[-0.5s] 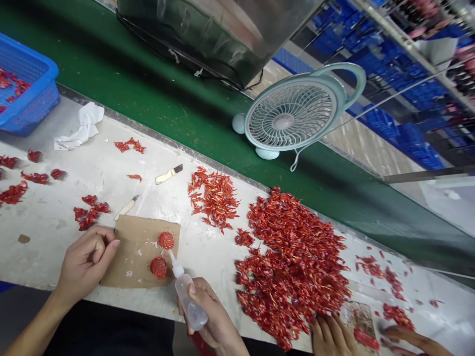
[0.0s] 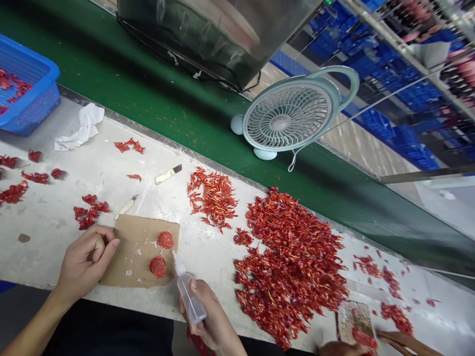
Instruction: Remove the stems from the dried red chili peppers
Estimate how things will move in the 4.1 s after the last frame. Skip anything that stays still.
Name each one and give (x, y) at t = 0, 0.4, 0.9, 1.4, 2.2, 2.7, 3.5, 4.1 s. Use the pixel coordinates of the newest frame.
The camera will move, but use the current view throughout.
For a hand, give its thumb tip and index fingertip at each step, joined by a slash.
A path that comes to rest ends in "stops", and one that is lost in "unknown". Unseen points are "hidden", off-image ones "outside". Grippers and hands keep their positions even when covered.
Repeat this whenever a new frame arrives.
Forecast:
translucent squeeze bottle: (190, 295) (219, 281) (260, 187) stops
plump red chili piece: hidden hidden hidden hidden hidden (98, 253) (130, 255) (154, 257)
thin red chili piece: hidden hidden hidden hidden (209, 242) (209, 242) (171, 241) (168, 262)
left hand: (112, 243)/(91, 262) (111, 243)/(90, 260) (112, 241)/(89, 256) (112, 242)/(91, 256) (72, 219)/(78, 211) (94, 251)/(99, 239) (125, 259)/(131, 247) (150, 263)/(155, 250)
right hand: (192, 275)/(184, 301) (218, 284)/(210, 278) (246, 184)/(249, 190) (227, 232)/(216, 227) (228, 239)/(220, 236) (212, 243)/(208, 247) (173, 240)/(173, 248) (173, 257)/(172, 264)

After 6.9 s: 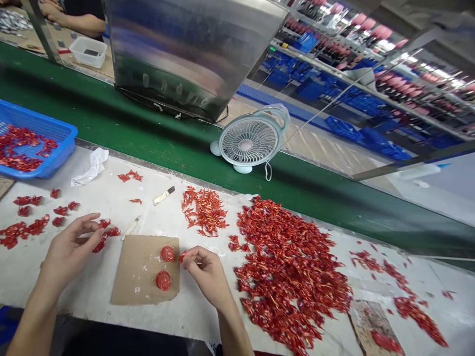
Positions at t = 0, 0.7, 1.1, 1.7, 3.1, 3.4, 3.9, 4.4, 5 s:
plump red chili piece: (103, 224) (145, 270) (156, 269) (163, 268) hidden hidden hidden hidden hidden
plump red chili piece: hidden hidden hidden hidden (136, 250) (128, 254) (134, 256) (130, 256) (139, 260)
thin red chili piece: (181, 258) (177, 264) (170, 275) hidden hidden hidden hidden hidden hidden
left hand: (104, 228)/(100, 216) (149, 272)/(144, 269) (151, 272)/(153, 262) (159, 274)/(160, 262) (138, 254)/(137, 246) (128, 258)/(128, 249) (133, 260)/(133, 251) (132, 260)/(131, 252) (139, 265)/(140, 252)
right hand: (184, 257)/(184, 263) (181, 258)/(182, 268) (175, 269)/(176, 278) (170, 267)/(167, 270) (217, 238)/(210, 223) (206, 246)/(203, 233) (199, 244)/(200, 239) (211, 253)/(206, 247) (210, 249)/(206, 251)

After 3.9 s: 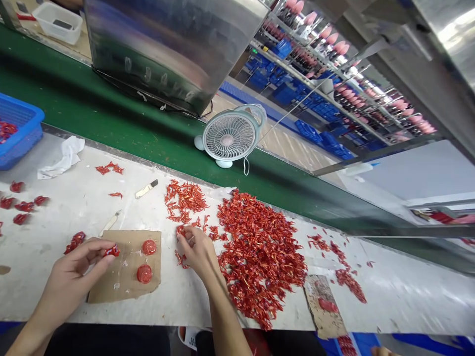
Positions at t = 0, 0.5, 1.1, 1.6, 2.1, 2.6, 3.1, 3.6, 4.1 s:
plump red chili piece: (112, 252) (107, 253) (118, 256) (118, 255) (119, 258) (137, 259) (143, 262) (145, 263) (198, 249)
thin red chili piece: hidden hidden hidden hidden (156, 246) (156, 260) hidden hidden hidden
left hand: (111, 256)/(111, 247) (109, 256)/(109, 248) (117, 261)/(119, 248) (115, 261)/(119, 246) (117, 262)/(118, 254) (136, 264)/(136, 254) (140, 269)/(140, 258) (139, 272)/(143, 263) (97, 258)/(95, 240)
right hand: (181, 237)/(182, 231) (192, 244)/(187, 239) (191, 240)/(187, 243) (187, 238)/(186, 242) (156, 248)/(157, 253) (159, 254)/(159, 261) (149, 255)/(149, 262) (148, 266)/(151, 264) (202, 250)/(211, 246)

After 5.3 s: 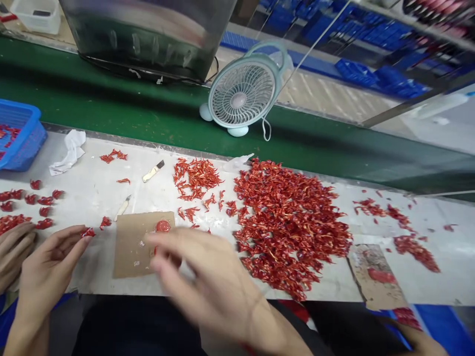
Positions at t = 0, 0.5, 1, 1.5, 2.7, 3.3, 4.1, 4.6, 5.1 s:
plump red chili piece: (88, 233) (117, 248) (126, 245) (142, 242) (156, 242) (160, 244) hidden hidden hidden
plump red chili piece: (105, 222) (105, 222) (105, 222) (105, 222) (105, 222) (105, 222) (107, 227) (101, 240) (119, 238)
left hand: (89, 237)/(83, 228) (116, 249)/(115, 238) (124, 248)/(128, 238) (138, 245)/(142, 232) (153, 249)/(153, 241) (155, 253)/(155, 245) (105, 234)/(109, 223) (106, 243)/(106, 237) (119, 241)/(122, 233)
right hand: (177, 235)/(175, 229) (178, 217)/(178, 220) (167, 228)/(169, 232) (169, 231)/(173, 237) (160, 241)/(159, 240) (162, 246)/(163, 244) (262, 223)/(266, 221) (220, 206)/(221, 213) (172, 231)/(172, 236)

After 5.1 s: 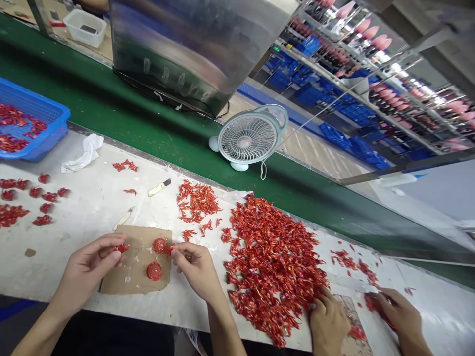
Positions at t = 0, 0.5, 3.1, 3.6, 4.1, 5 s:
plump red chili piece: (121, 248) (132, 251) hidden hidden hidden hidden
plump red chili piece: hidden hidden hidden (97, 196) (106, 228) (143, 252)
thin red chili piece: hidden hidden hidden hidden (177, 247) (169, 255)
left hand: (120, 251)/(123, 243) (129, 255)/(133, 243) (103, 232)/(106, 218) (99, 197)/(101, 193) (105, 225)/(109, 225) (140, 255)/(143, 247)
right hand: (173, 249)/(171, 254) (168, 247)/(169, 253) (228, 244)/(224, 242) (216, 219)/(215, 226) (180, 246)/(177, 251) (172, 251)/(170, 255)

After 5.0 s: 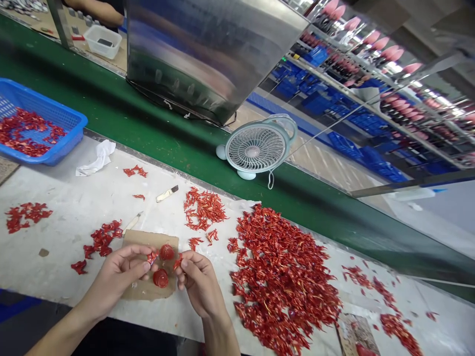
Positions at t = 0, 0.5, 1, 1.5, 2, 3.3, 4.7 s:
plump red chili piece: (152, 258) (167, 268) (172, 268) (184, 268) hidden hidden hidden
plump red chili piece: hidden hidden hidden hidden hidden (135, 250) (162, 265)
thin red chili piece: hidden hidden hidden hidden hidden (208, 257) (177, 266)
left hand: (150, 261)/(152, 252) (162, 274)/(164, 264) (166, 275)/(168, 266) (172, 279)/(178, 265) (117, 226)/(118, 224) (136, 253)/(135, 243) (160, 271)/(162, 258)
right hand: (181, 258)/(178, 262) (174, 266)/(174, 271) (176, 271)/(174, 272) (187, 269)/(193, 271) (278, 277)/(289, 282) (211, 255)/(210, 262) (180, 261)/(181, 267)

